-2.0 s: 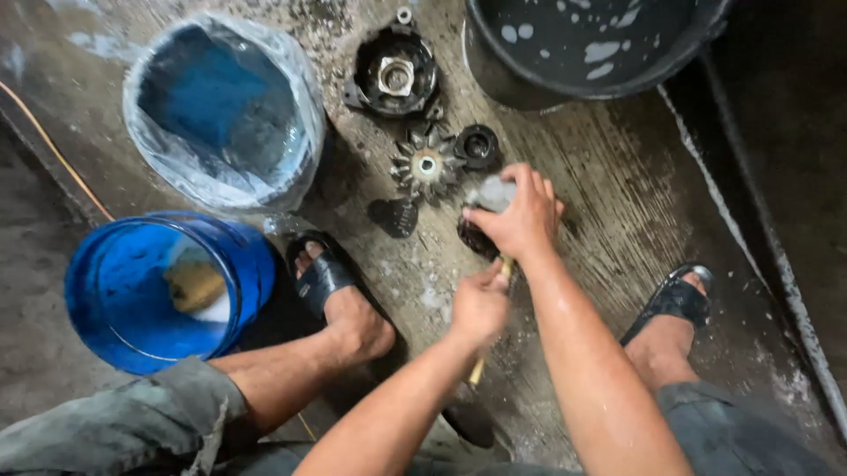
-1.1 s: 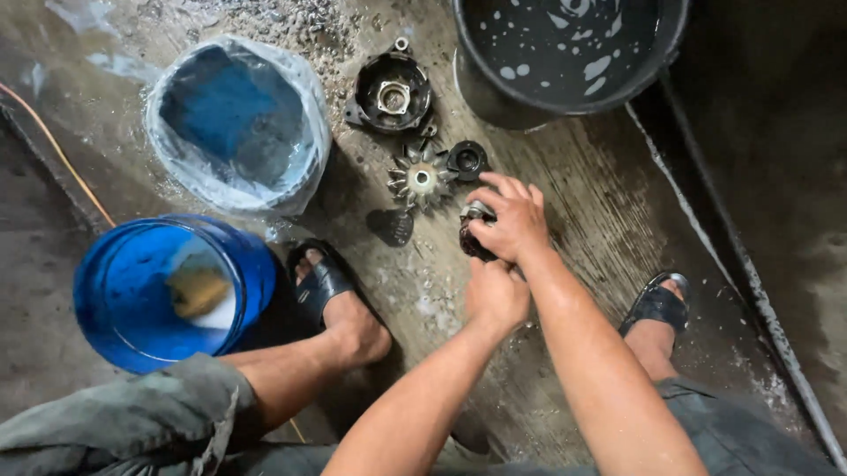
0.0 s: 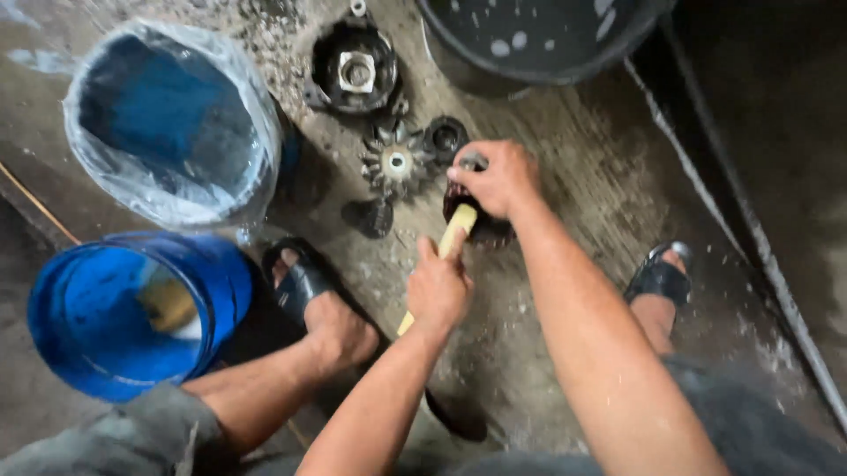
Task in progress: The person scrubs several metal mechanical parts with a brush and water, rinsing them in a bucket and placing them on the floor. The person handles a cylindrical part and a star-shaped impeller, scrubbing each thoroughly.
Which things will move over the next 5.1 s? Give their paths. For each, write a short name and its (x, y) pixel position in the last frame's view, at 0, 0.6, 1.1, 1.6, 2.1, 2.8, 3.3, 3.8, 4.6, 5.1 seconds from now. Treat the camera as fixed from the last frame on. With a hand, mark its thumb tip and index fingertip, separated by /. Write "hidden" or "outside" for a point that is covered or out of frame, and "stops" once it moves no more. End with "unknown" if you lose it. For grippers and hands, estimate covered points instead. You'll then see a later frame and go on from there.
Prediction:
cylindrical metal housing with copper windings: (476, 202) (463, 199) (471, 210) (478, 212) (531, 183) (532, 169) (516, 174) (535, 190) (509, 198) (510, 205)
wooden-handled wire brush: (437, 268) (481, 295) (424, 250) (413, 241) (403, 222) (403, 222) (403, 222) (370, 226) (499, 256) (476, 253)
left hand: (461, 270)/(464, 233) (492, 266)/(486, 245) (449, 246)/(451, 241) (446, 244)/(450, 231) (521, 24)/(527, 6) (565, 104)/(535, 99) (588, 24)/(570, 54) (406, 235)/(403, 206) (507, 253)/(510, 233) (492, 248)/(490, 239)
right hand: (453, 171)/(457, 162) (447, 168)/(451, 162) (450, 179)/(452, 168) (474, 168)/(482, 160) (569, 146)/(576, 157) (526, 132)/(539, 138) (514, 135)/(536, 125) (518, 154)/(529, 139) (496, 186)/(501, 172) (492, 184)/(499, 167)

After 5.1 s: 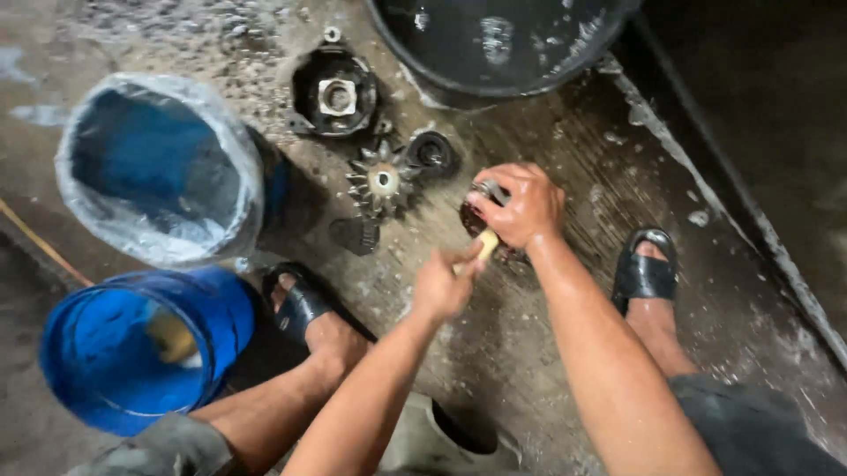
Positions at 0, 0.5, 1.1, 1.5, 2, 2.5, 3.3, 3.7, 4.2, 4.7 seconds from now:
cylindrical metal housing with copper windings: (492, 218) (495, 210) (489, 233) (494, 219) (495, 207) (498, 206) (506, 212) (514, 226) (487, 219) (491, 222)
wooden-handled wire brush: (463, 267) (439, 262) (459, 316) (440, 267) (468, 268) (450, 275) (447, 255) (485, 316) (467, 284) (437, 285)
left hand: (480, 261)/(478, 252) (483, 253)/(483, 239) (478, 272)/(488, 265) (471, 268)/(483, 230) (475, 276)/(480, 250) (470, 276)/(476, 246) (480, 264)/(486, 227) (501, 291)/(503, 275) (482, 280)/(478, 272) (468, 275)/(474, 254)
right hand: (472, 199)/(479, 182) (486, 254)/(529, 199) (481, 245)/(511, 199) (487, 218)/(502, 177) (486, 203)/(497, 168) (490, 204)/(499, 167) (501, 237)/(554, 177) (503, 237)/(546, 179) (471, 241)/(481, 185) (486, 266)/(533, 195)

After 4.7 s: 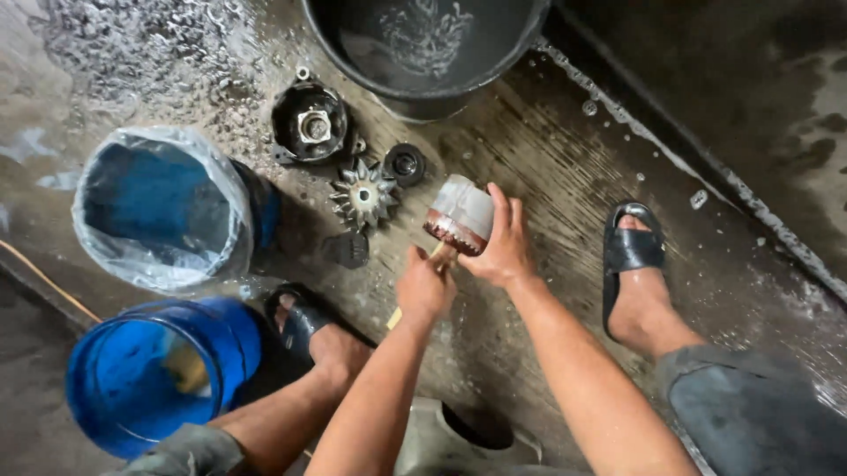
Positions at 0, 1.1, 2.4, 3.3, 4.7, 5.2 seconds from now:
cylindrical metal housing with copper windings: (461, 216) (452, 205) (439, 214) (416, 203) (484, 175) (485, 188)
wooden-handled wire brush: (421, 283) (455, 298) (408, 283) (421, 262) (387, 277) (387, 277)
left hand: (449, 270)/(453, 250) (473, 277)/(469, 255) (433, 276)/(438, 242) (433, 257)/(433, 245) (391, 60)/(382, 55) (494, 110)/(469, 135)
right hand: (463, 258)/(493, 184) (451, 204)/(463, 161) (440, 231)/(463, 181) (426, 210)/(421, 171) (491, 148)/(509, 156) (505, 171)/(503, 175)

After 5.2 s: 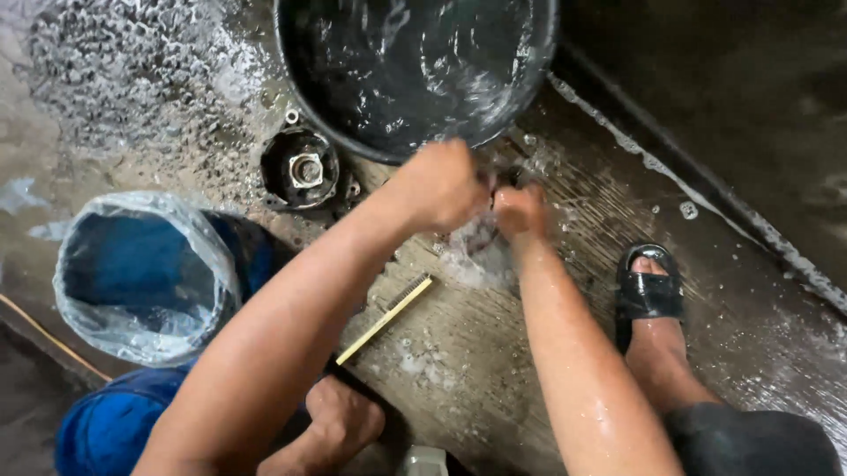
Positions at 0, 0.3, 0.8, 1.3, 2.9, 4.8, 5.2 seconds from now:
cylindrical metal housing with copper windings: (484, 225) (477, 221) (467, 228) (446, 221) (376, 244) (77, 280) (5, 321)
left hand: (489, 176)/(461, 202) (403, 93)/(397, 92) (478, 182)/(463, 176) (457, 93)/(453, 111) (221, 300)/(268, 263) (44, 333)/(26, 299) outside
right hand: (505, 208)/(503, 209) (499, 169)/(513, 185) (495, 184)/(519, 185) (451, 199)/(473, 189) (345, 353)/(315, 338) (603, 440)/(612, 388) outside/(441, 445)

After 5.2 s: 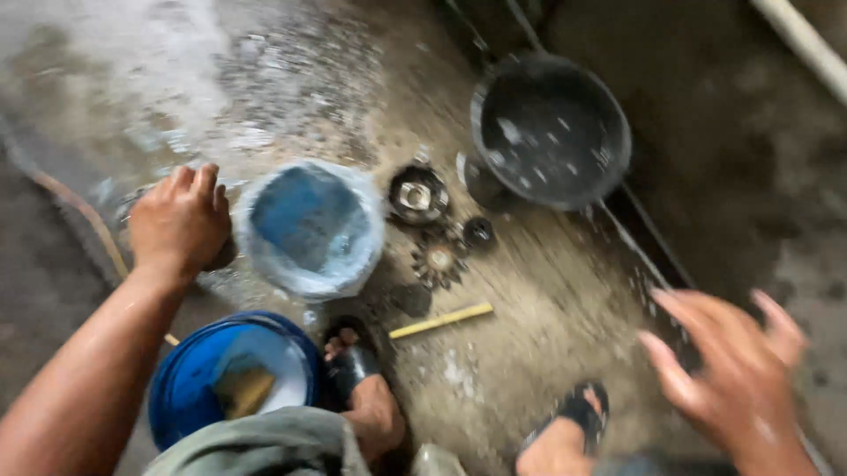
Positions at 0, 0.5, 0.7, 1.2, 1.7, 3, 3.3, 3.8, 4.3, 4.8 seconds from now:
wooden-handled wire brush: (442, 320) (442, 320) (442, 320) (442, 320) (428, 324) (297, 254) (287, 299) (306, 321) (474, 325) (494, 323)
star-shaped metal impeller: (438, 259) (438, 259) (441, 268) (499, 290) (514, 305) (514, 305) (515, 304) (515, 321) (512, 311) (511, 309)
left hand: (216, 201)/(214, 188) (440, 295)/(438, 289) (442, 287)/(440, 287) (492, 289)/(494, 293) (486, 304)/(484, 299) (323, 251)/(306, 254) (308, 305)/(297, 295) (319, 323)/(315, 318) (486, 335)/(480, 314) (497, 345)/(501, 316)
right hand: (644, 334)/(654, 302) (635, 335)/(640, 302) (665, 347)/(667, 317) (679, 337)/(684, 313) (684, 338)/(699, 316) (526, 340)/(537, 314) (514, 324)/(533, 294) (512, 337)/(535, 307) (508, 338)/(542, 301) (510, 335)/(541, 295)

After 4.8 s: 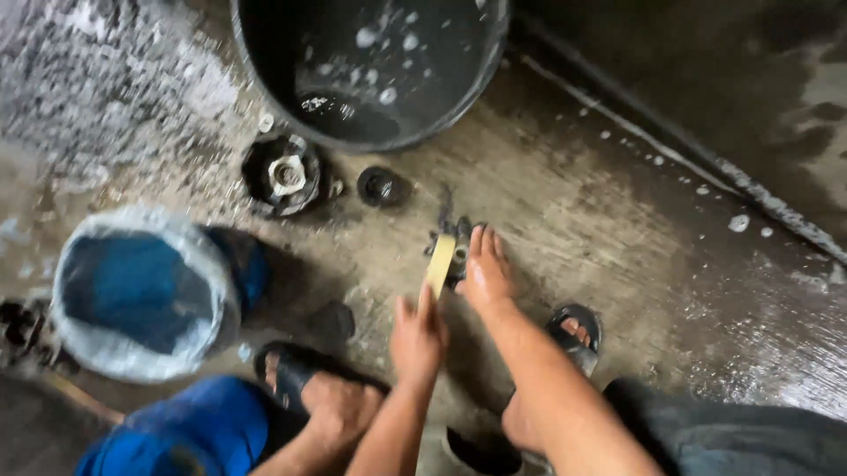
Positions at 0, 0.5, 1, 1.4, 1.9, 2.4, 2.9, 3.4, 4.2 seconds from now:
wooden-handled wire brush: (431, 288) (434, 303) (430, 273) (428, 284) (415, 264) (421, 236) (432, 193) (438, 254) (423, 266)
left hand: (435, 320)/(428, 286) (438, 317)/(433, 290) (436, 295)/(429, 270) (430, 303)/(428, 281) (419, 282)/(417, 262) (429, 267)/(424, 235) (434, 217)/(434, 192) (442, 280)/(436, 252) (426, 286)/(425, 260)

